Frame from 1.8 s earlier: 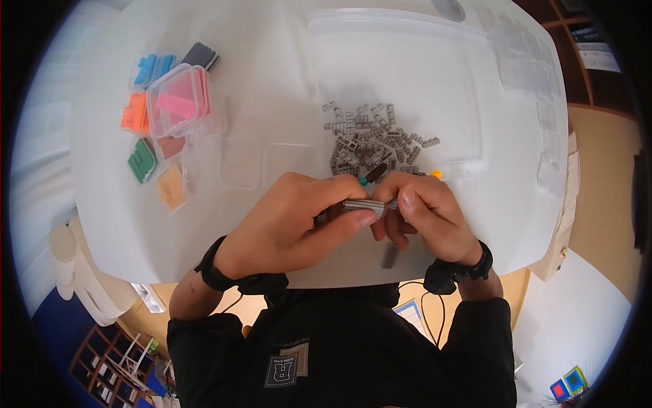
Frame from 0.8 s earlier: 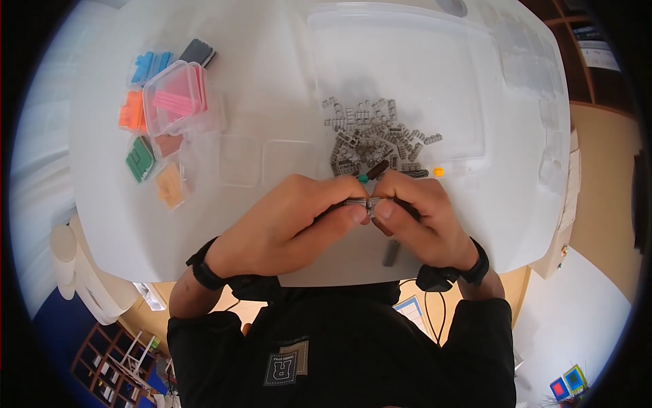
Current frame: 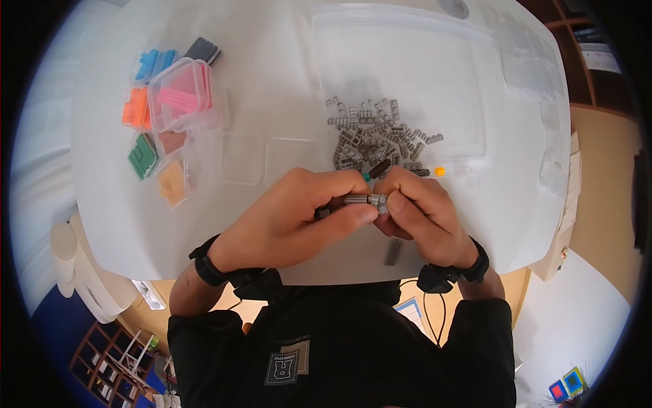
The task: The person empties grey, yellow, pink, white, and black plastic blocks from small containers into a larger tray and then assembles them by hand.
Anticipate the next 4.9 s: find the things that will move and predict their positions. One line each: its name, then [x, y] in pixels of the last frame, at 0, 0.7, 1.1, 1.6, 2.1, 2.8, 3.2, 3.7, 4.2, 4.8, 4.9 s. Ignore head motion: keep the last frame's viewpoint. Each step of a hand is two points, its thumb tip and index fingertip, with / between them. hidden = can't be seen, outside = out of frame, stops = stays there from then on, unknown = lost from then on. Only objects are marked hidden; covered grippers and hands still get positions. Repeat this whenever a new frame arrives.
bunch of grey blocks: [367, 201] [369, 204] [369, 214] [383, 216] [376, 201] [417, 216] hidden hidden hidden hidden hidden
grey block stack: [393, 252] [393, 252] [393, 252] [393, 252] [393, 252] [393, 252] [393, 252] [385, 249] [379, 210] [386, 220] [386, 218]
left hand: [363, 218]/[357, 215] [371, 226]/[342, 217] [369, 223]/[346, 227] [363, 215]/[349, 219] [365, 220]/[351, 222] [364, 208]/[335, 223] [360, 213]/[329, 223] [366, 228]/[335, 229] [371, 224]/[364, 213] [377, 237]/[371, 227] [380, 236]/[372, 223]
right hand: [386, 204]/[387, 216] [373, 211]/[380, 215] [373, 223]/[377, 218] [380, 225]/[381, 219] [373, 211]/[379, 205] [399, 180]/[396, 217] [479, 174]/[489, 149] [391, 261]/[392, 233] [383, 226]/[389, 197] [398, 216]/[399, 219] [397, 214]/[398, 217]

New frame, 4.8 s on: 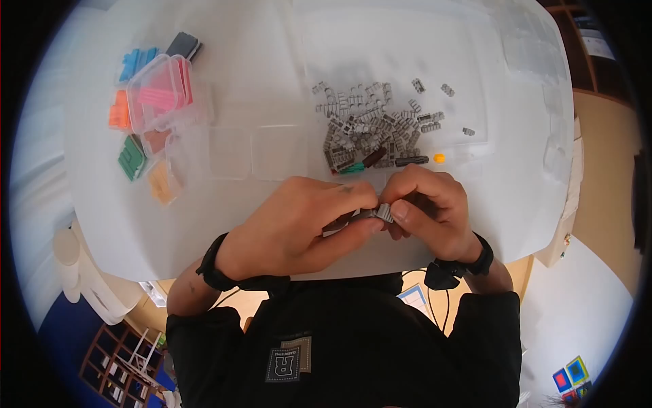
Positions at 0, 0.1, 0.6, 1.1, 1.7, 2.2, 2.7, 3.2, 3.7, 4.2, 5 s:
grey block stack: [378, 212] [377, 210] [369, 213] [373, 224] [370, 221] [356, 230] [367, 217] [363, 215] [361, 213] [362, 221] [365, 220]
left hand: [369, 230]/[362, 219] [372, 229]/[363, 215] [371, 227]/[356, 220] [366, 234]/[352, 229] [365, 237]/[348, 228] [379, 247]/[354, 227] [372, 229]/[360, 217] [376, 224]/[361, 219] [374, 223]/[358, 223] [371, 229]/[352, 227] [377, 234]/[355, 223]
right hand: [391, 207]/[393, 210] [390, 205]/[392, 208] [382, 211]/[385, 213] [377, 225]/[383, 221] [385, 195]/[377, 219] [361, 227]/[371, 220] [385, 193]/[380, 208] [381, 199]/[383, 208] [380, 194]/[380, 209] [377, 209]/[386, 229] [380, 210]/[388, 226]

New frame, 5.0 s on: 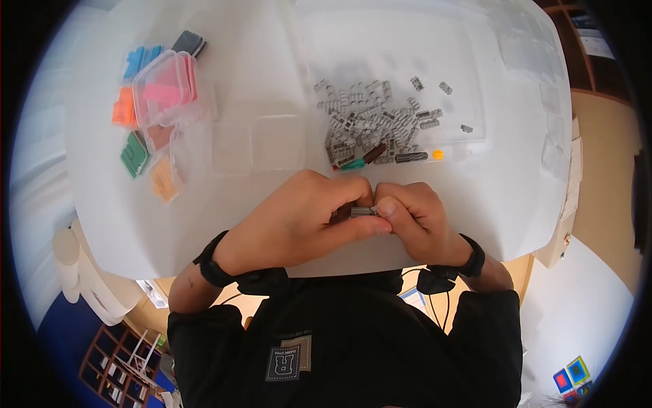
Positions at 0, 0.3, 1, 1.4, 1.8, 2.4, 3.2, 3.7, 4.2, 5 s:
grey block stack: [363, 211] [363, 213] [350, 217] [359, 223] [368, 208] [373, 209] [359, 209] [361, 205] [355, 196] [345, 180]
left hand: [375, 227]/[353, 217] [370, 228]/[353, 223] [383, 245]/[358, 217] [361, 228]/[344, 217] [374, 232]/[343, 204] [366, 233]/[350, 217] [357, 221]/[346, 218] [358, 217]/[348, 210] [371, 235]/[347, 205] [325, 184]/[355, 142]
right hand: [378, 203]/[386, 220] [379, 207]/[385, 228] [373, 203]/[373, 222] [352, 239]/[356, 230] [377, 210]/[366, 219] [381, 200]/[383, 231] [371, 210]/[381, 230] [375, 197]/[374, 229] [362, 203]/[346, 213] [419, 146]/[407, 117]

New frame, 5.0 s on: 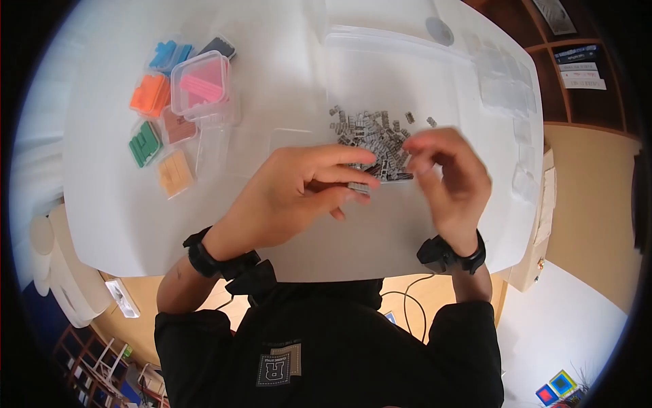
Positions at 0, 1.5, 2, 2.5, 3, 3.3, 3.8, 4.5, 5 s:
small clear empty container: [277, 141] [277, 141] [277, 141] [277, 141] [277, 141] [277, 141] [277, 141] [300, 171] [340, 262]
left hand: [343, 190]/[368, 158] [307, 120]/[303, 150] [196, 155]/[201, 168] [230, 206]/[222, 197] [247, 178]/[233, 137] [263, 192]/[264, 149] [258, 190]/[250, 151] [299, 193]/[322, 145] [341, 285]/[345, 220]
right hand: [418, 164]/[412, 141] [472, 133]/[465, 125] [474, 130]/[468, 123] [476, 134]/[471, 126] [476, 133]/[468, 125] [475, 134]/[468, 127] [474, 137]/[468, 130] [466, 152]/[464, 142] [343, 289]/[352, 261]

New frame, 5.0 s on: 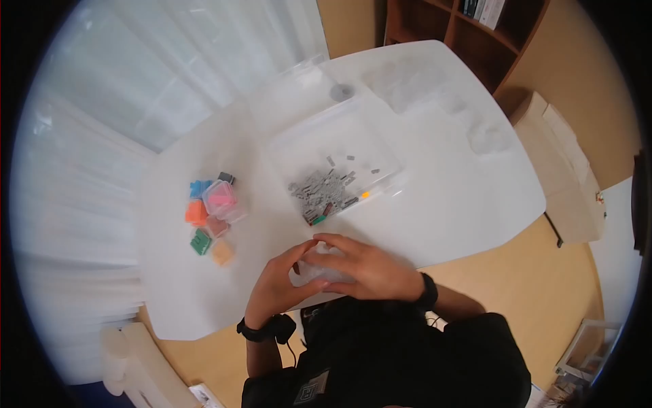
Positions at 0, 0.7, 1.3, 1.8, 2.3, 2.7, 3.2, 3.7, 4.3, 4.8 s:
small clear empty container: [318, 267] [443, 148] [440, 134] hidden hidden hidden hidden hidden hidden hidden
small clear container for yellow blocks: [221, 252] [221, 252] [221, 252] [259, 262] [328, 258] [325, 260] [308, 253] [303, 256] [296, 249] [337, 251]
bunch of yellow blocks: [221, 252] [221, 252] [221, 252] [260, 262] [328, 258] [326, 260] [311, 253] [310, 254] [302, 250] [336, 248]
left hand: [326, 285]/[314, 241] [260, 278]/[250, 256] [224, 273]/[204, 255] [264, 275]/[244, 256] [322, 278]/[309, 248] [318, 279]/[308, 250] [291, 262]/[288, 246] [286, 256]/[288, 246] [273, 258]/[280, 247] [340, 281]/[331, 262]
right hand: [327, 286]/[311, 256] [445, 165]/[443, 137] [438, 145]/[439, 119] [386, 207]/[377, 196] [326, 278]/[320, 235] [326, 279]/[318, 240] [335, 252]/[324, 230] [317, 273]/[306, 260] [340, 234]/[330, 231] [347, 220]/[320, 227]

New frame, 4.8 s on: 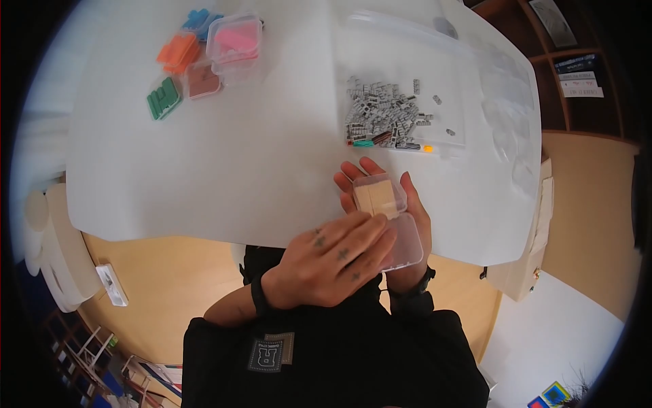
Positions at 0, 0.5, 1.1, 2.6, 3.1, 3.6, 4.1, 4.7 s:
small clear container for yellow blocks: [385, 209] [292, 210] hidden [268, 142] stops
bunch of yellow blocks: [376, 199] [373, 203] [374, 195] [316, 204] [311, 205] [315, 207] [313, 210] [323, 218]
left hand: [372, 250]/[387, 228] [302, 212]/[299, 192] [269, 193]/[276, 165] [344, 205]/[344, 188] [340, 203]/[347, 197] [348, 210]/[352, 194] [344, 214]/[351, 203] [345, 214]/[351, 202]
right hand: [411, 175]/[365, 160] [398, 180]/[371, 176] [403, 172]/[362, 158] [356, 202]/[364, 179] [343, 212]/[358, 195] [348, 209]/[359, 197] [353, 214]/[365, 202] [352, 208]/[355, 192]

